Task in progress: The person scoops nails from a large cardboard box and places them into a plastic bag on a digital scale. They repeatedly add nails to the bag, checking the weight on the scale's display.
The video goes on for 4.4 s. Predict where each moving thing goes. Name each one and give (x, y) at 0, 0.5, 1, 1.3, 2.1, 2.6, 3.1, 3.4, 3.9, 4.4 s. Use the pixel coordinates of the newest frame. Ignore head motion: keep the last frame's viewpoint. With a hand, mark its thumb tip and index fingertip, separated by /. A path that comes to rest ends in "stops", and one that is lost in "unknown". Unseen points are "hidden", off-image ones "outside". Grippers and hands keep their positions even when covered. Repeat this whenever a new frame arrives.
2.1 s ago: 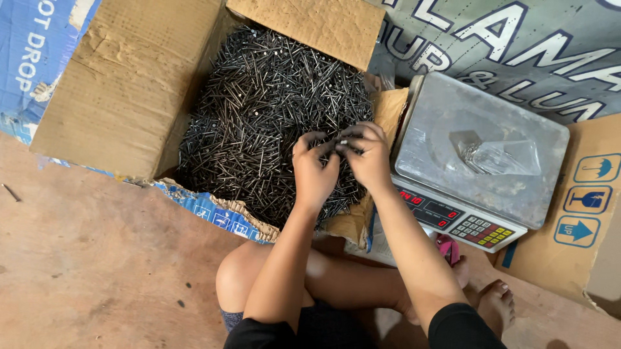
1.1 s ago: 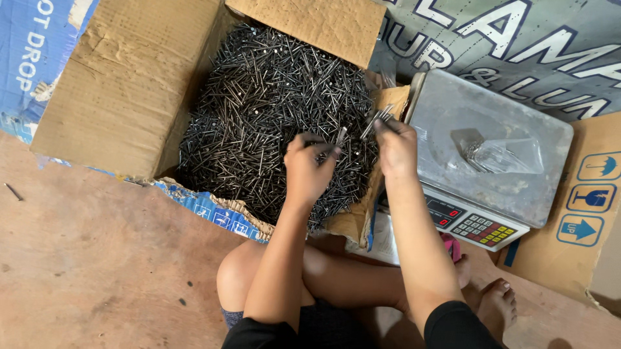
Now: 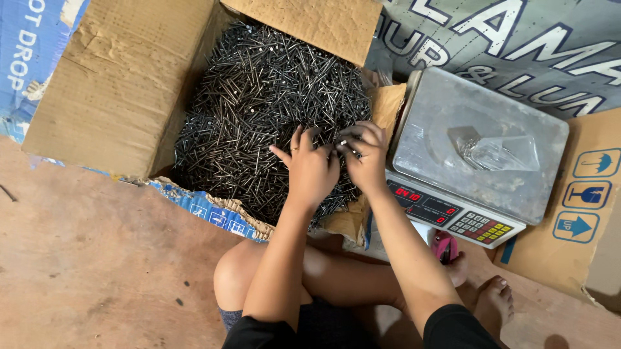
handful of steel nails: (347, 146) (400, 144) (533, 143) (506, 148) (505, 147) (508, 148) (514, 149) hidden hidden hidden
left hand: (335, 155)/(332, 151) (356, 164)/(351, 146) (490, 174)/(512, 153) (508, 152)/(514, 148) (511, 143)/(513, 143) (511, 142)/(514, 143) (519, 143)/(510, 144) (487, 162)/(508, 149) (361, 182)/(358, 161) (314, 159)/(294, 135)
right hand: (336, 146)/(340, 140) (382, 147)/(389, 144) (523, 148)/(534, 146) (511, 153)/(515, 151) (507, 154)/(512, 148) (513, 159)/(515, 152) (521, 158)/(522, 154) (571, 183)/(583, 171) (507, 208)/(519, 200) (359, 186)/(362, 161)

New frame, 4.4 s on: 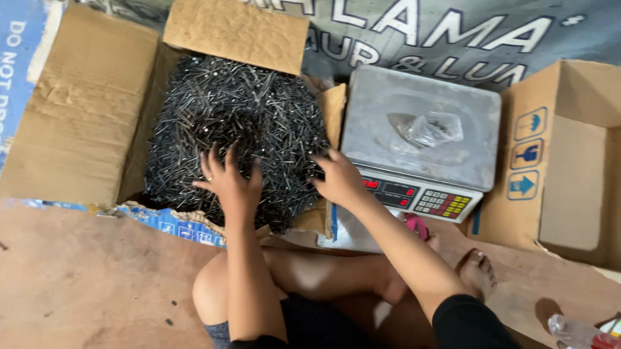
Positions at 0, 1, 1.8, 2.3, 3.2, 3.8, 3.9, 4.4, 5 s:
small bunch of steel nails: hidden hidden (279, 165) (303, 157) (334, 141) (446, 122) (446, 123) (437, 124) (440, 125)
left hand: (261, 163)/(237, 144) (262, 160)/(236, 138) (267, 157)/(239, 137) (266, 157)/(238, 137) (282, 159)/(263, 139) (432, 132)/(438, 125) (429, 127)/(432, 119) (425, 120)/(426, 118) (425, 119)/(429, 117)
right hand: (310, 182)/(309, 159) (283, 181)/(275, 157) (280, 168)/(277, 160) (304, 170)/(301, 164) (324, 138)/(327, 137) (438, 124)/(445, 118) (439, 124)/(443, 123) (442, 131)/(441, 120) (446, 129)/(447, 126)

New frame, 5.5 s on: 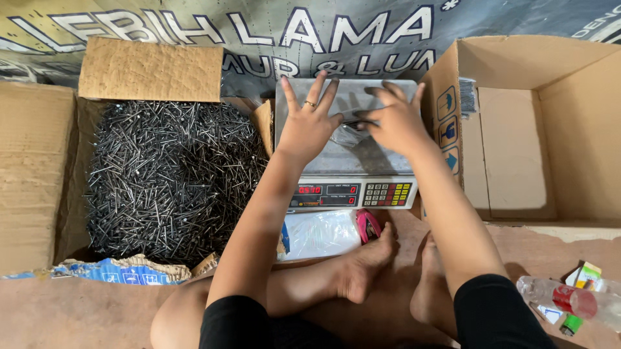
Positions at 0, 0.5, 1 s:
left hand: (334, 121)/(337, 120) (279, 180)/(289, 162) (232, 206)/(214, 185)
right hand: (361, 124)/(362, 122) (428, 160)/(431, 148) (394, 169)/(398, 158)

